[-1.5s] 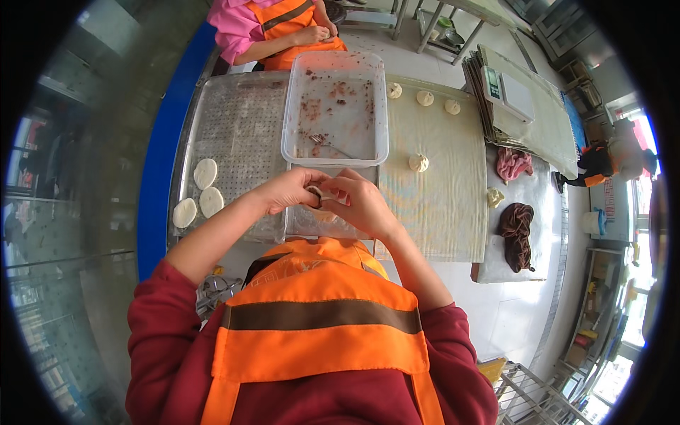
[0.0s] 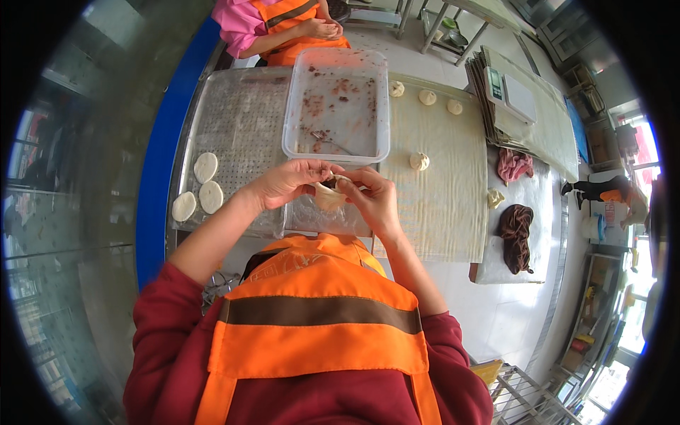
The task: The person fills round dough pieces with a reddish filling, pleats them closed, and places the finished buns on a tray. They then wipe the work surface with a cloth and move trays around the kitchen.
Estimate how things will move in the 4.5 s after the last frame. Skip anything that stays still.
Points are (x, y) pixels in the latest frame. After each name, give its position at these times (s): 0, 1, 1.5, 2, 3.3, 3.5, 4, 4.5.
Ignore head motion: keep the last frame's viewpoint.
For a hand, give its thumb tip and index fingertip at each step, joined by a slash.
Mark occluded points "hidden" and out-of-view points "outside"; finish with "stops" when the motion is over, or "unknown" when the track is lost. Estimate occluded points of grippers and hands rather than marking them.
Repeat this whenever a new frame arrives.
pleated white bun: (330, 194) (322, 188) (319, 192) (317, 195) (329, 197) (327, 204) (328, 195) (326, 194)
left hand: (326, 169)/(342, 171) (298, 157)/(332, 176) (302, 151)/(333, 182) (310, 154)/(336, 189) (314, 157)/(346, 178) (330, 163)/(351, 186) (319, 157)/(344, 180) (321, 153)/(344, 174)
right hand: (342, 184)/(340, 176) (332, 193)/(334, 181) (328, 191)/(328, 182) (331, 194)/(330, 190) (331, 202)/(341, 190) (329, 207)/(334, 196) (334, 204)/(335, 190) (335, 194)/(331, 190)

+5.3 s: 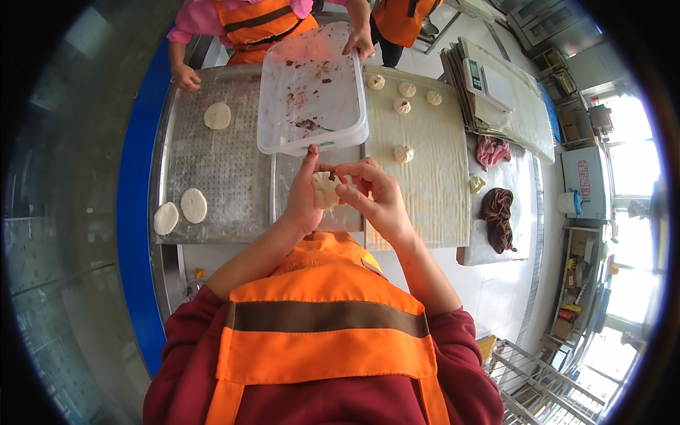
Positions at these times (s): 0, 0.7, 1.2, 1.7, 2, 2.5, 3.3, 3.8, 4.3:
pleated white bun: (325, 189) (325, 192) (265, 201) (234, 187) (237, 170) (261, 173) (423, 167) (430, 162) (431, 161)
left hand: (305, 147)/(334, 167) (301, 149)/(336, 173) (241, 172)/(260, 182) (211, 166)/(228, 170) (217, 156)/(238, 154) (250, 149)/(278, 150) (382, 158)/(404, 173) (389, 139)/(390, 139) (290, 113)/(224, 76)
right hand: (339, 192)/(336, 174) (337, 203)/(343, 186) (329, 58)/(338, 56) (239, 176)/(238, 161) (238, 174)/(243, 164) (255, 191)/(256, 159) (420, 175)/(424, 156) (432, 162)/(441, 151) (419, 102)/(414, 89)

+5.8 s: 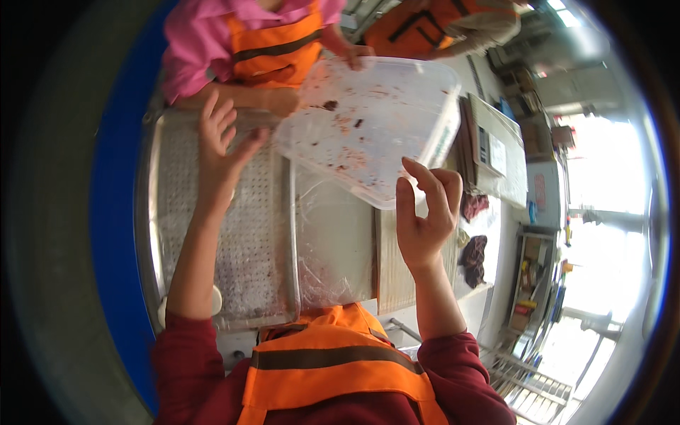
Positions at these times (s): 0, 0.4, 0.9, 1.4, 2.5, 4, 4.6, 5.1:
pleated white bun: (433, 229) (433, 229) (433, 229) (433, 229) (433, 229) (433, 229) (437, 267) (489, 259)
pleated white bun: (413, 226) (413, 226) (413, 226) (413, 226) (413, 226) (413, 226) (413, 285) (474, 272)
pleated white bun: (395, 148) (395, 148) (395, 148) (395, 148) (395, 148) (395, 148) (367, 224) (451, 206)
pleated white bun: (420, 155) (420, 155) (420, 155) (420, 155) (420, 155) (420, 155) (402, 203) (471, 192)
pleated white bun: (439, 162) (439, 162) (439, 162) (439, 162) (439, 162) (439, 162) (429, 189) (486, 183)
pleated white bun: (414, 175) (414, 175) (414, 175) (414, 175) (414, 175) (414, 175) (402, 234) (471, 221)
wire tray with pale liner: (414, 244) (414, 244) (414, 244) (414, 244) (414, 244) (390, 231) (396, 249) (454, 248)
left hand: (262, 135)/(222, 97) (280, 207)/(309, 158) (490, 261)/(474, 259) (462, 253)/(470, 242) (376, 245)/(367, 237) (316, 258)/(304, 253) (320, 318)/(306, 304) (413, 306)/(397, 288)
right hand: (403, 180)/(409, 161) (422, 245)/(428, 238) (477, 259)/(480, 266) (473, 257)/(472, 258) (455, 261)/(459, 256) (440, 260)/(431, 264) (455, 257)/(446, 257) (486, 250)/(477, 249)

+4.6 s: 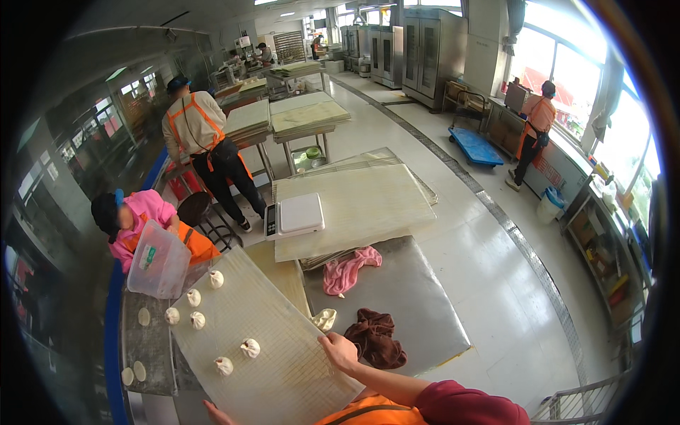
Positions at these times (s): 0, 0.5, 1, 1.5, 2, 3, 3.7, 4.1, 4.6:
pleated white bun: (250, 348) (299, 320) (441, 231) (473, 177) (437, 126) (345, 86) (300, 79) (281, 83) (271, 86)
pleated white bun: (223, 365) (266, 342) (426, 242) (459, 174) (425, 121) (336, 83) (293, 77) (276, 79) (264, 82)
pleated white bun: (172, 316) (195, 281) (353, 196) (420, 142) (397, 104) (313, 81) (273, 79) (256, 83) (248, 84)
pleated white bun: (193, 297) (227, 261) (380, 183) (437, 140) (410, 104) (323, 78) (280, 76) (262, 79) (255, 82)
pleated white bun: (216, 279) (254, 241) (398, 172) (451, 139) (422, 105) (332, 76) (287, 74) (267, 78) (261, 80)
pleated white bun: (198, 320) (231, 287) (389, 201) (441, 150) (413, 109) (325, 80) (283, 77) (265, 80) (257, 82)
wire tray with pale liner: (253, 345) (293, 327) (437, 244) (471, 181) (435, 128) (344, 87) (300, 80) (282, 83) (270, 85)
left hand: (198, 401)/(207, 398) (223, 386)/(235, 376) (377, 294)/(374, 292) (432, 193)/(434, 204) (404, 133)/(407, 142) (324, 93)/(325, 99) (286, 86)/(288, 90) (271, 88)/(274, 91) (258, 89)/(261, 92)
right hand: (320, 337)/(327, 342) (377, 308)/(378, 314) (495, 232)/(489, 239) (512, 189)/(510, 194) (469, 135)/(468, 139) (368, 82)/(369, 86) (318, 73)/(319, 76) (297, 77)/(298, 80) (287, 79)/(288, 82)

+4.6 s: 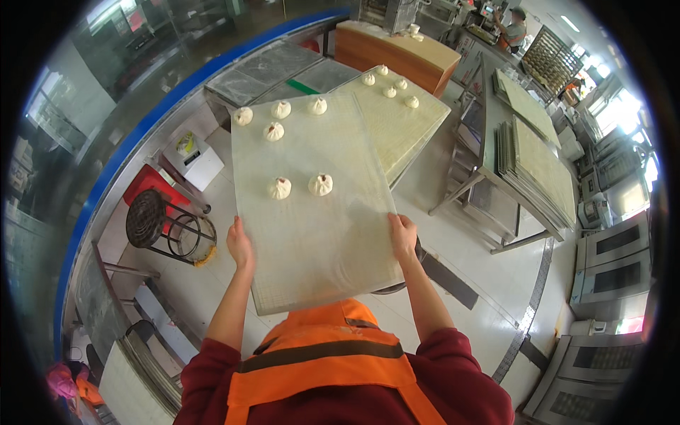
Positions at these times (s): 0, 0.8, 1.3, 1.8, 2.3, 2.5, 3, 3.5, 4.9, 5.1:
pleated white bun: (320, 185) (310, 174) (420, 105) (402, 102) (386, 100) stops
pleated white bun: (279, 188) (279, 188) (262, 201) (256, 205) (261, 200) (262, 195) (261, 198) (258, 196) (249, 192) (248, 192)
pleated white bun: (243, 116) (258, 116) (248, 125) (241, 129) (244, 127) (245, 125) (241, 129) (239, 129) (234, 128) (233, 128)
pleated white bun: (280, 109) (289, 118) (282, 114) (280, 112) (277, 118) (276, 118) (271, 122) (269, 125) (334, 106) (334, 106)
pleated white bun: (317, 105) (320, 116) (309, 129) (302, 135) (308, 129) (302, 111) (335, 95) (335, 98) (318, 96) (318, 96)
pleated white bun: (274, 132) (281, 136) (265, 150) (257, 157) (264, 152) (265, 149) (263, 152) (261, 151) (250, 135) (254, 129)
wire tray with pale liner: (310, 199) (306, 183) (297, 189) (294, 190) (295, 185) (294, 180) (292, 182) (286, 179) (275, 178) (273, 178)
left hand: (235, 219)/(246, 228) (237, 207)/(244, 209) (224, 210)/(233, 214) (221, 211)/(229, 216) (223, 211)/(230, 214) (225, 206)/(232, 210) (222, 209)/(229, 213) (220, 207)/(226, 211) (213, 203)/(220, 207) (212, 203)/(219, 208)
right hand: (392, 217)/(390, 220) (309, 190)/(302, 172) (407, 110)/(413, 104) (396, 106)/(404, 100) (366, 100)/(371, 93) (303, 121)/(302, 108) (331, 98)/(335, 92) (333, 99)/(332, 95) (255, 143)/(250, 129) (253, 140)/(249, 130)

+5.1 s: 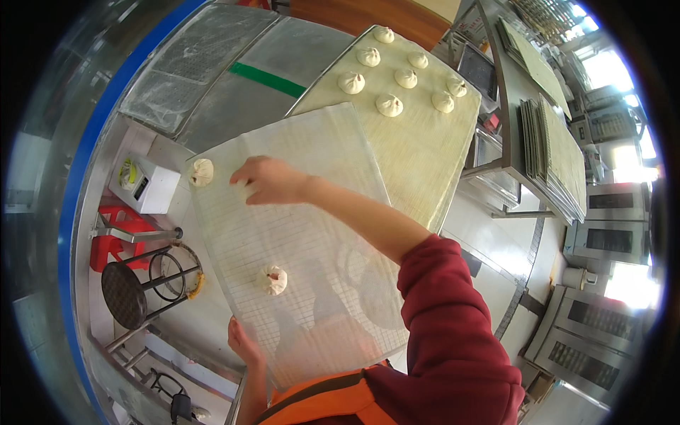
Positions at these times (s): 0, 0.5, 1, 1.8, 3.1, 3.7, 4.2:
pleated white bun: (273, 279) (276, 277) (277, 278) (259, 278) (365, 131) (370, 137) hidden
pleated white bun: (201, 171) (202, 170) (197, 168) hidden (419, 166) (419, 166) hidden
pleated white bun: (253, 188) (430, 129) (430, 132) (430, 132) (430, 132) (430, 132) hidden
wire tray with pale liner: (301, 239) (306, 240) (303, 242) (293, 243) (288, 241) (292, 252) (415, 327)
left hand: (231, 321)/(242, 317) (233, 319)/(243, 316) (234, 319)/(243, 312) (218, 319)/(228, 315) (209, 315)/(216, 306) (205, 305)/(214, 294) (255, 367)/(239, 330)
right hand: (255, 203)/(238, 180) (412, 123)/(421, 106) (198, 186)/(188, 168) (349, 135)/(357, 113) (360, 140)/(360, 118) (387, 265)/(395, 258) (449, 359)/(453, 344)

